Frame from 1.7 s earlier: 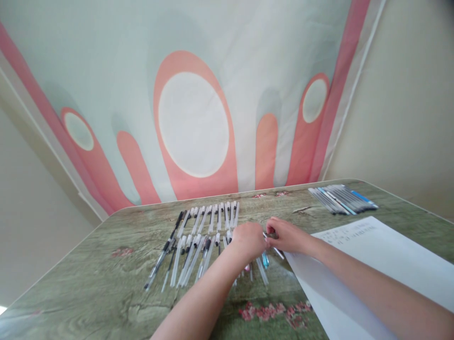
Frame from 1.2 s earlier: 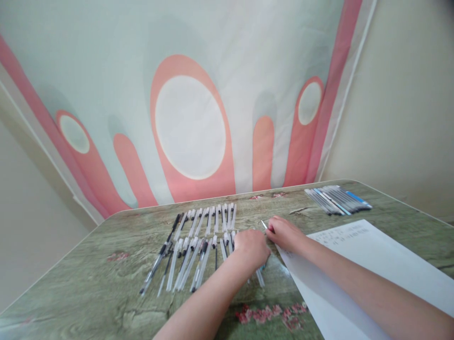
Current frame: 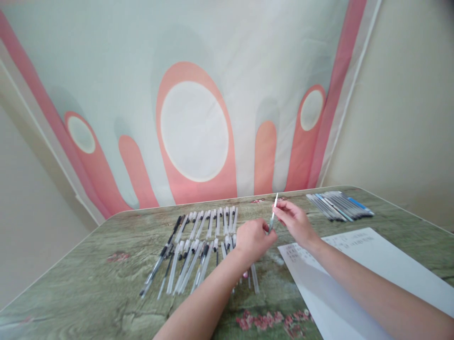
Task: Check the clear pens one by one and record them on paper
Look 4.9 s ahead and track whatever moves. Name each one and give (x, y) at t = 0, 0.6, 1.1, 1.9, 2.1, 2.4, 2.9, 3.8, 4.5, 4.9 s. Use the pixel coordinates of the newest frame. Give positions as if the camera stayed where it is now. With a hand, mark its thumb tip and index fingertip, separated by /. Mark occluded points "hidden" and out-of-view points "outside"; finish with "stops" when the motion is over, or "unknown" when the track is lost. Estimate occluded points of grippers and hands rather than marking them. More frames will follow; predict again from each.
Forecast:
light blue pen: (272, 225) (266, 211) (275, 213) (275, 213) (276, 213) (277, 212) (257, 219) (257, 220) (260, 220) (262, 220)
left hand: (273, 232)/(267, 232) (265, 222)/(262, 222) (256, 232)/(258, 230) (263, 239)/(258, 233) (262, 240)/(257, 233) (265, 232)/(263, 226) (235, 196)/(237, 197) (239, 198)/(240, 195) (250, 204)/(251, 203) (254, 207)/(254, 206)
right hand: (275, 208)/(274, 209) (267, 219)/(263, 219) (275, 213)/(273, 216) (275, 214)/(274, 217) (275, 214)/(274, 217) (277, 213)/(276, 214) (265, 232)/(264, 231) (264, 232)/(264, 232) (266, 230)/(266, 230) (266, 228)/(266, 228)

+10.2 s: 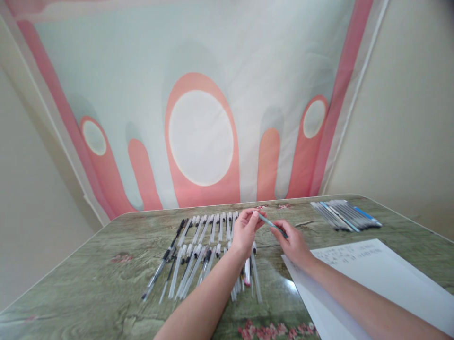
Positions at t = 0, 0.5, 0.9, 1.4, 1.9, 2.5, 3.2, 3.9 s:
light blue pen: (270, 223) (261, 219) (262, 216) (263, 214) (264, 214) (266, 213) (316, 202) (362, 234)
left hand: (257, 213)/(258, 212) (242, 211)/(243, 210) (242, 212)/(242, 210) (243, 212)/(244, 210) (244, 210)/(245, 208) (244, 209)/(245, 207) (353, 308)/(354, 288) (345, 320)/(347, 299)
right hand: (274, 229)/(272, 228) (275, 226)/(268, 218) (282, 221)/(274, 214) (284, 218)/(277, 212) (284, 217)/(278, 211) (288, 215)/(278, 210) (302, 198)/(305, 200) (332, 237)/(333, 237)

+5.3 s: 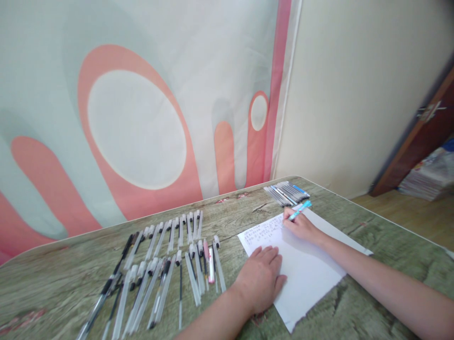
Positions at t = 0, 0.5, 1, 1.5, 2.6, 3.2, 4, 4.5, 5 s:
light blue pen: (299, 212) (299, 212) (298, 212) (300, 211) (243, 236) (247, 235) (246, 223) (246, 209) (244, 212)
right hand: (285, 222)/(287, 223) (285, 221)/(286, 223) (285, 222)/(286, 223) (285, 220)/(287, 222) (242, 230)/(240, 235) (241, 231)/(240, 236) (246, 222)/(239, 220) (244, 227)/(247, 199) (244, 229)/(242, 209)

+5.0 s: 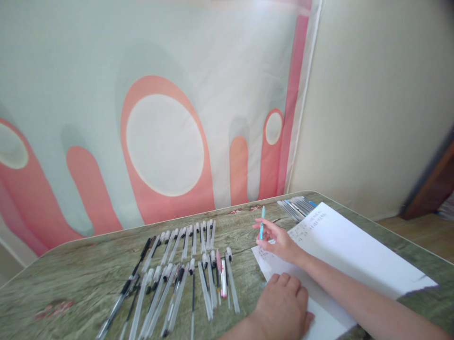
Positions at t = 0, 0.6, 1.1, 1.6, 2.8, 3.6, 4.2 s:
light blue pen: (262, 225) (277, 203) hidden hidden (288, 217) stops
clear pen barrel: (233, 284) (233, 284) (233, 284) (233, 284) (233, 284) (233, 284) (237, 295)
left hand: (317, 322)/(305, 299) (316, 322)/(304, 298) (317, 322)/(304, 297) (321, 325)/(305, 301) (226, 255)/(223, 254) (238, 272)/(228, 265) (235, 269)/(229, 264)
right hand: (259, 242)/(257, 221) (282, 213)/(274, 206) unknown

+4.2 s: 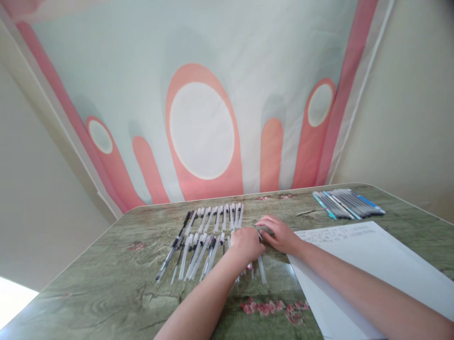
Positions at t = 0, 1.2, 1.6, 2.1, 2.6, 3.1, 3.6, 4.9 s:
clear pen barrel: (261, 265) (264, 210) (265, 210) (270, 209) (277, 207) (275, 210) (251, 209) (257, 213)
left hand: (260, 246)/(255, 241) (251, 231)/(247, 231) (254, 236)/(249, 234) (256, 232)/(253, 233) (261, 228)/(261, 229) (265, 221)/(264, 223) (253, 212)/(257, 215) (263, 217)/(267, 220)
right hand: (263, 232)/(256, 227) (265, 221)/(263, 225) (265, 221)/(263, 224) (268, 217)/(265, 221) (274, 210)/(271, 212) (271, 215)/(267, 216) (266, 224)/(267, 224) (265, 224)/(275, 212)

